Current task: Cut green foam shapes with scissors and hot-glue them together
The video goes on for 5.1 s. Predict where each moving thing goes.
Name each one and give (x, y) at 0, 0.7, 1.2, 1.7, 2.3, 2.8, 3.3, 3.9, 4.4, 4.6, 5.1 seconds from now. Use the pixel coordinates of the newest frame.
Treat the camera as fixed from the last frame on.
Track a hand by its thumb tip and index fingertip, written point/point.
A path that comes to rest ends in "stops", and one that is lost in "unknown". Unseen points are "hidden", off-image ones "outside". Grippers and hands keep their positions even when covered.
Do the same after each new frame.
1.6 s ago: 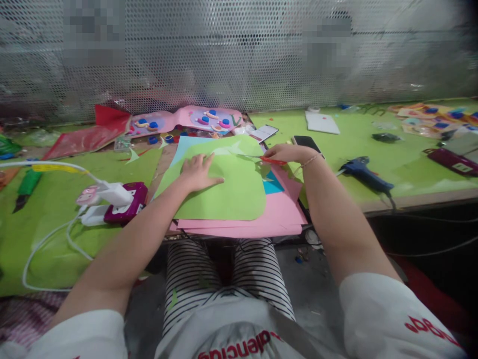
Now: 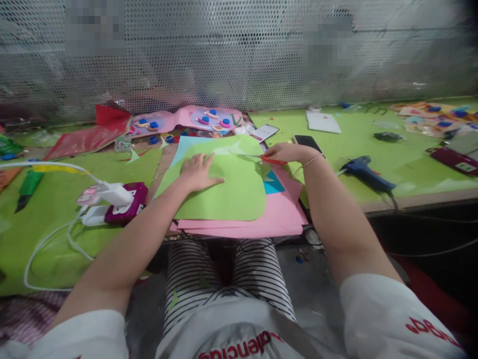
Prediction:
red-handled scissors: (267, 159) (267, 154) (274, 130) (282, 121) (271, 127) (267, 133) (262, 137) (265, 135) (271, 128) (264, 136) (269, 121)
large bright green foam shape: (223, 182) (223, 182) (233, 172) (224, 145) (230, 161) (231, 170) (233, 177) (233, 169) (221, 159) (217, 155) (221, 176)
left hand: (224, 179)/(213, 153) (223, 179)/(213, 152) (201, 149)/(201, 149) (196, 147)/(193, 147) (204, 151)/(201, 150) unknown
right hand: (260, 164)/(265, 166) (262, 158)/(267, 160) (268, 132)/(272, 139) (273, 114)/(271, 126) (258, 140)/(267, 134) (255, 146)/(263, 138) (252, 150)/(259, 143) (252, 146)/(261, 140) (255, 134)/(265, 135) (252, 137)/(261, 140) (261, 133)/(266, 129)

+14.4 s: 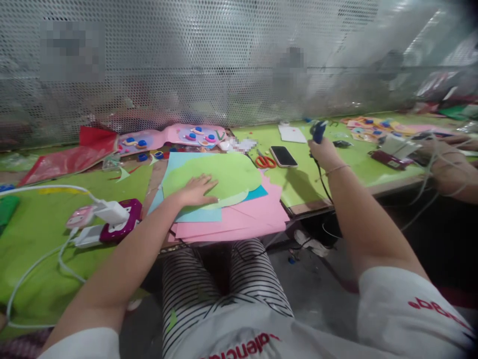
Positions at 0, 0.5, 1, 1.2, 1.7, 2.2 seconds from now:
blue hot glue gun: (318, 133) (286, 131) (261, 130) (255, 128) (253, 129) (267, 126)
left hand: (219, 200)/(217, 180) (219, 202)/(218, 183) (220, 202)/(219, 183) (219, 202)/(218, 183) (217, 201)/(218, 182) (219, 211)/(220, 188)

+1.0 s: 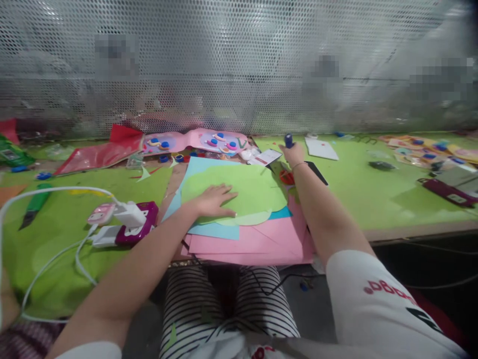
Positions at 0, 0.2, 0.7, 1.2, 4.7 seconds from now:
pale green foam oval: (250, 218) (250, 218) (250, 218) (250, 218) (217, 158)
blue hot glue gun: (288, 142) (284, 140) (285, 141) (300, 138) (332, 178)
left hand: (237, 216)/(237, 193) (236, 215)/(236, 193) (234, 214)/(236, 192) (236, 226)/(238, 199) (196, 168)/(191, 156)
right hand: (280, 143)/(281, 147) (281, 135)/(279, 142) (287, 157)/(283, 147) (292, 144)/(295, 143) (281, 174)/(283, 174)

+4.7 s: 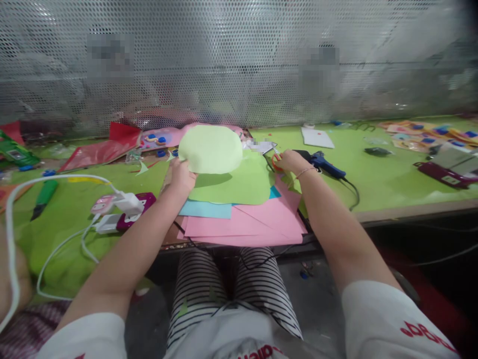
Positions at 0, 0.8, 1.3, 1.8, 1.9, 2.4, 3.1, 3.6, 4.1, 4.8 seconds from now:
red-handled scissors: (278, 160) (254, 153) (250, 155) (254, 150) (251, 153) (244, 160) (243, 160) (246, 155) (244, 161) (242, 162)
pale green foam oval: (211, 150) (220, 152) (223, 184) (216, 166) (211, 157) (211, 156) (211, 156) (210, 155) (206, 152) (206, 153)
left hand: (192, 160)/(186, 149) (192, 156)/(195, 153) (198, 149)/(211, 159) (211, 162)/(208, 160) (205, 155)/(201, 152) (204, 154)/(199, 149) (204, 156)/(200, 150) (203, 154)/(199, 149) (196, 151)/(194, 150) (196, 151)/(194, 149)
right hand: (276, 164)/(278, 164) (241, 160)/(251, 156) (244, 166)/(249, 158) (243, 152)/(252, 153) (244, 152)/(250, 155) (238, 158)/(244, 164) (239, 158)/(245, 163) (240, 153)/(251, 158) (240, 160)/(245, 164) (238, 160)/(245, 164)

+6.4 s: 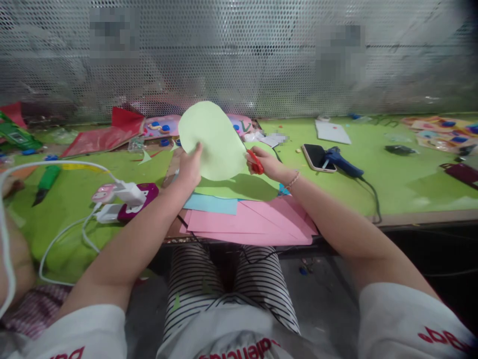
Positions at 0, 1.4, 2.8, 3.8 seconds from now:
red-handled scissors: (251, 157) (253, 155) (255, 153) (266, 144)
left hand: (202, 140)/(199, 139) (201, 141)/(198, 140) (215, 143)/(206, 138) (211, 145)/(207, 138)
right hand: (243, 155)/(252, 159) (251, 153)/(257, 160) (250, 148)/(252, 155) (257, 138)/(266, 144)

